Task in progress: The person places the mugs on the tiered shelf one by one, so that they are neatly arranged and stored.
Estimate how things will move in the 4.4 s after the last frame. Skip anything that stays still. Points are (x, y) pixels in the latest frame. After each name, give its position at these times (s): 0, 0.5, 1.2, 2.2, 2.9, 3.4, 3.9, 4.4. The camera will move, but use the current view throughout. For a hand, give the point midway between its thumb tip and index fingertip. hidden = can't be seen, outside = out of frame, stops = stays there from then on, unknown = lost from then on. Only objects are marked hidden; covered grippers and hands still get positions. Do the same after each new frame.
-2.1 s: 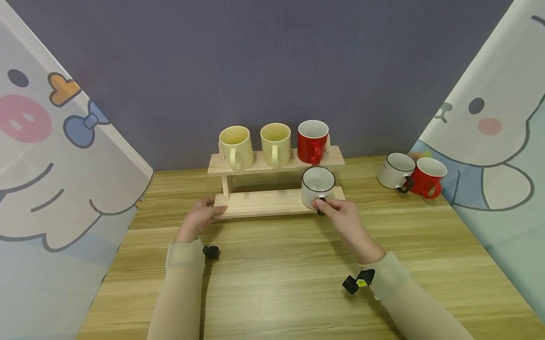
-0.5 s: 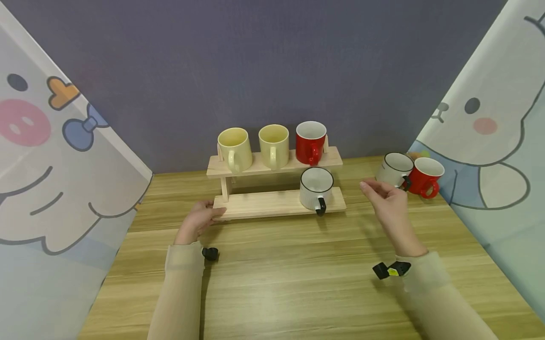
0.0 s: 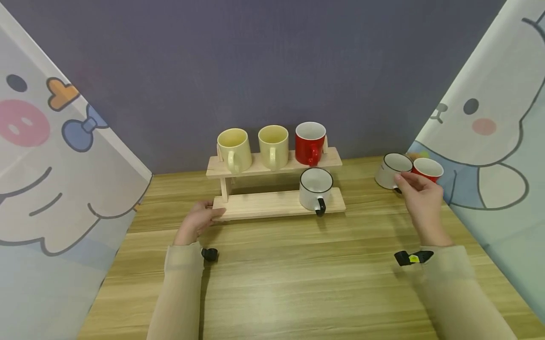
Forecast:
white mug with black rim: (393, 170) (393, 170) (393, 171) (390, 173) (384, 171) (376, 168) (368, 166) (335, 169)
right hand: (404, 175) (419, 178) (409, 179) (400, 178) (392, 178) (387, 179) (379, 180) (347, 188)

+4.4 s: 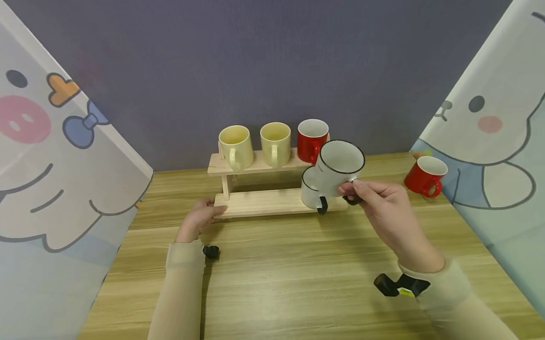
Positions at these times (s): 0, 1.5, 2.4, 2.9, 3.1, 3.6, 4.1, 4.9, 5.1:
white mug with black rim: (339, 167) (280, 194) (278, 188) stops
right hand: (350, 187) (278, 212) (272, 207) (274, 207) (276, 210) (289, 214) (323, 203) (390, 177) (402, 176)

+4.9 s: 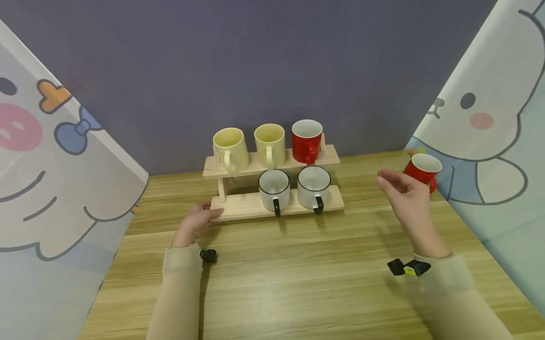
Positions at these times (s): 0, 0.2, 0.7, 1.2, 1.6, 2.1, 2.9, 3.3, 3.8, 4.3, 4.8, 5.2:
red mug: (422, 172) (422, 172) (422, 172) (422, 172) (422, 172) (421, 173) (419, 173) (409, 171) (396, 175) (383, 182) (368, 197) (358, 208)
right hand: (384, 176) (396, 174) (430, 168) (447, 172) (443, 180) (437, 180) (427, 178) (421, 178) (408, 185) (398, 194) (390, 210) (384, 222)

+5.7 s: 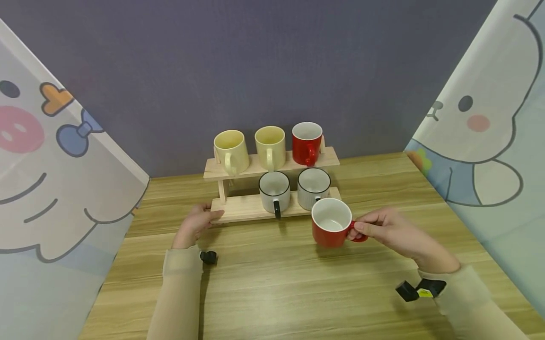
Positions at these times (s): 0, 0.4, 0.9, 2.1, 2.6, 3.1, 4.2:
red mug: (331, 222) (306, 234) (277, 239) (238, 210) (239, 196) stops
right hand: (355, 236) (330, 247) (298, 253) (236, 226) (230, 212) (228, 214) (236, 218)

